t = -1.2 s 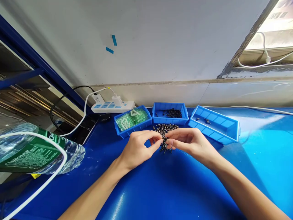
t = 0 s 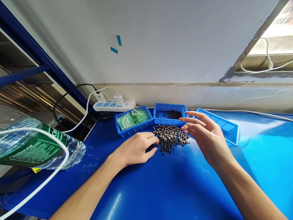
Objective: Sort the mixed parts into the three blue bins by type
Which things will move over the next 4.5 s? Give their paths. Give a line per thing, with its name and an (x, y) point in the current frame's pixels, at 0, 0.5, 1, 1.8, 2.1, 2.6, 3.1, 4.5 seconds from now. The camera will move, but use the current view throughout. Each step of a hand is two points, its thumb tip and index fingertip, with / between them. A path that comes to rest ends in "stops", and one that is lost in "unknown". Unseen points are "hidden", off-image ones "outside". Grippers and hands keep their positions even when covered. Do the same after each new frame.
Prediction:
small black metal-tipped part: hidden hidden (159, 140) (170, 136) hidden hidden hidden hidden
left hand: (154, 147)/(157, 147) (151, 144)/(157, 146) (158, 140)/(152, 141) (158, 153)/(155, 151) (158, 156)/(157, 154) (151, 148)/(151, 151) (156, 136)/(156, 139) (159, 143)/(159, 139)
right hand: (186, 121)/(185, 113) (185, 123)/(183, 115) (168, 143)/(165, 137) (170, 138)/(169, 136) (177, 129)/(175, 115) (168, 136)/(165, 136) (165, 140)/(163, 139) (163, 143)/(161, 143)

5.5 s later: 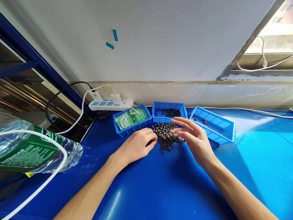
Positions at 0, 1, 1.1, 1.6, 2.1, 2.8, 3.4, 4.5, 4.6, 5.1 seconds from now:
small black metal-tipped part: hidden (159, 137) (160, 135) (163, 141) (164, 140) (164, 141) hidden hidden hidden hidden
small black metal-tipped part: hidden hidden hidden hidden hidden hidden hidden (164, 144) (168, 139) hidden
left hand: (154, 140)/(155, 144) (156, 137)/(158, 139) (157, 138)/(159, 135) (159, 143)/(160, 135) (159, 144)/(161, 136) (159, 144)/(159, 138) (156, 144)/(157, 146) (160, 145)/(162, 143) (158, 145)/(159, 142) (152, 141)/(153, 145)
right hand: (176, 131)/(174, 118) (170, 139)/(165, 134) (168, 141)/(163, 137) (165, 144)/(162, 140) (167, 143)/(164, 142) (168, 143)/(165, 141) (175, 131)/(172, 125) (167, 144)/(164, 142) (169, 139)/(168, 135) (174, 131)/(171, 123)

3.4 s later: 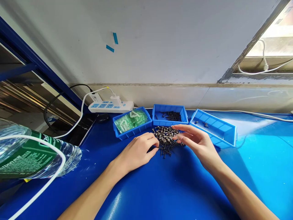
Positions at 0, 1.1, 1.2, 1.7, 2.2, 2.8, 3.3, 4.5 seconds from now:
small black metal-tipped part: hidden (165, 148) (169, 143) hidden hidden hidden hidden hidden
small black metal-tipped part: hidden hidden hidden hidden (163, 144) (166, 146) (174, 134) hidden
left hand: (156, 148)/(158, 150) (160, 150)/(162, 147) (159, 149)/(160, 147) (152, 145)/(153, 149) (160, 145)/(160, 142) (163, 147)/(164, 145) (159, 146)/(161, 149) (160, 144)/(160, 144)
right hand: (176, 136)/(172, 129) (167, 150)/(165, 146) (170, 144)/(168, 140) (174, 136)/(171, 127) (167, 149)/(163, 145) (168, 147)/(166, 143) (175, 135)/(172, 132) (167, 148)/(164, 142)

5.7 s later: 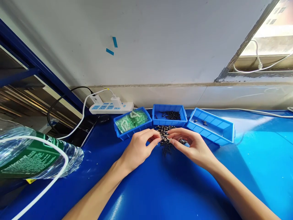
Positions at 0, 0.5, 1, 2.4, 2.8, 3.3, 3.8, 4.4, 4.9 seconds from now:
left hand: (159, 138)/(161, 140) (163, 141)/(162, 135) (164, 143)/(163, 138) (160, 148)/(161, 149) (158, 147)/(160, 150) (162, 143)/(161, 143) (162, 153)/(162, 151) (166, 155)/(167, 153) (162, 148)/(164, 151)
right hand: (169, 140)/(166, 135) (167, 145)/(165, 143) (166, 148)/(165, 145) (176, 131)/(173, 124) (177, 131)/(173, 124) (166, 146)/(163, 142) (175, 132)/(174, 118) (175, 133)/(172, 125) (175, 133)/(171, 128)

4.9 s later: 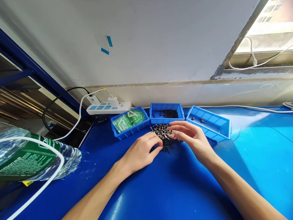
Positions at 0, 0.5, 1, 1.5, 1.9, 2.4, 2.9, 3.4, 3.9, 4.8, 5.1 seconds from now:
left hand: (160, 146)/(162, 149) (160, 144)/(163, 142) (158, 146)/(159, 148) (159, 139)/(161, 141) (162, 141)/(160, 141) (158, 146)/(159, 149) (156, 142)/(157, 146) (161, 138)/(161, 141) (158, 143)/(161, 144) (161, 140)/(162, 142) (161, 149)/(161, 146)
right hand: (172, 131)/(168, 126) (164, 141)/(164, 140) (171, 129)/(171, 115) (168, 134)/(166, 129) (164, 143)/(163, 141) (172, 129)/(172, 114) (171, 132)/(168, 125) (163, 144)/(163, 141) (171, 129)/(172, 112) (164, 142)/(162, 140) (172, 127)/(169, 121)

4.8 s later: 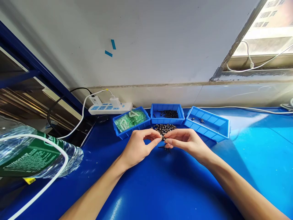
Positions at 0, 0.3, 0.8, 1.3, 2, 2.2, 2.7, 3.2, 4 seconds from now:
left hand: (162, 139)/(163, 141) (162, 148)/(162, 145) (159, 144)/(161, 148) (162, 138)/(161, 138) (158, 142)/(161, 142) (160, 143)/(162, 145) (159, 142)/(161, 144) (160, 137)/(161, 137) (158, 143)/(161, 144)
right hand: (165, 141)/(163, 139) (173, 126)/(169, 121) (175, 126)/(172, 117) (165, 140)/(163, 136) (172, 129)/(171, 115) (171, 130)/(171, 116) (173, 130)/(171, 121) (168, 135)/(166, 131) (173, 129)/(174, 113)

